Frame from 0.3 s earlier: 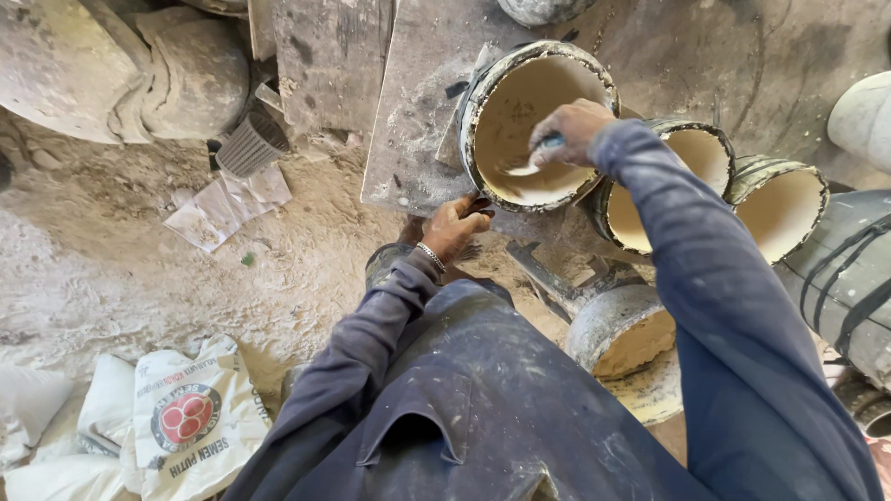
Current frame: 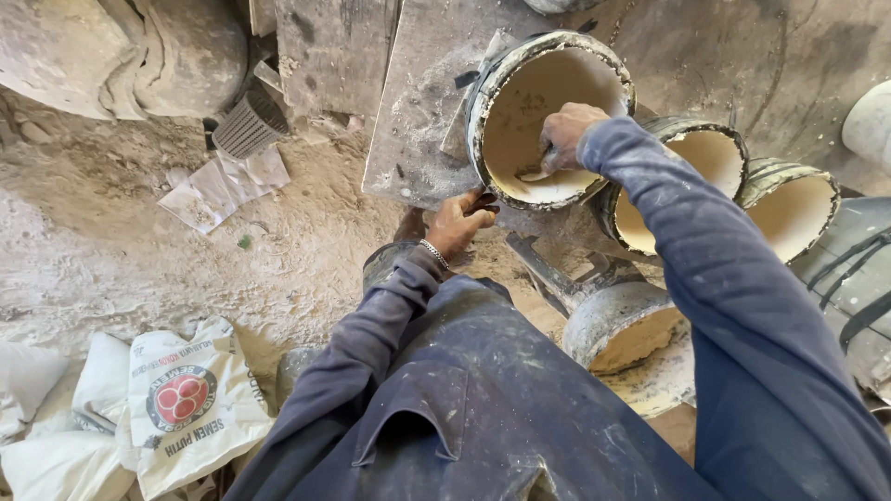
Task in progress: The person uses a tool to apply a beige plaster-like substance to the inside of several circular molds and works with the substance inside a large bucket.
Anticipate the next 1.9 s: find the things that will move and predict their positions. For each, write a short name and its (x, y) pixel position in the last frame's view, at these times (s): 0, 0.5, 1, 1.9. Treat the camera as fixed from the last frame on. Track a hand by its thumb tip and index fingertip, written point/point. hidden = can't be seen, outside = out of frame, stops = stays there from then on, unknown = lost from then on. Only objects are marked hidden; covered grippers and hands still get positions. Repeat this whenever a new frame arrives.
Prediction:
plaster-coated spoon-like trowel: (540, 168) (575, 181) (550, 152) (579, 182)
right hand: (543, 175)/(542, 160) (585, 180)/(588, 167) (555, 158)/(561, 147) (603, 186)/(595, 200)

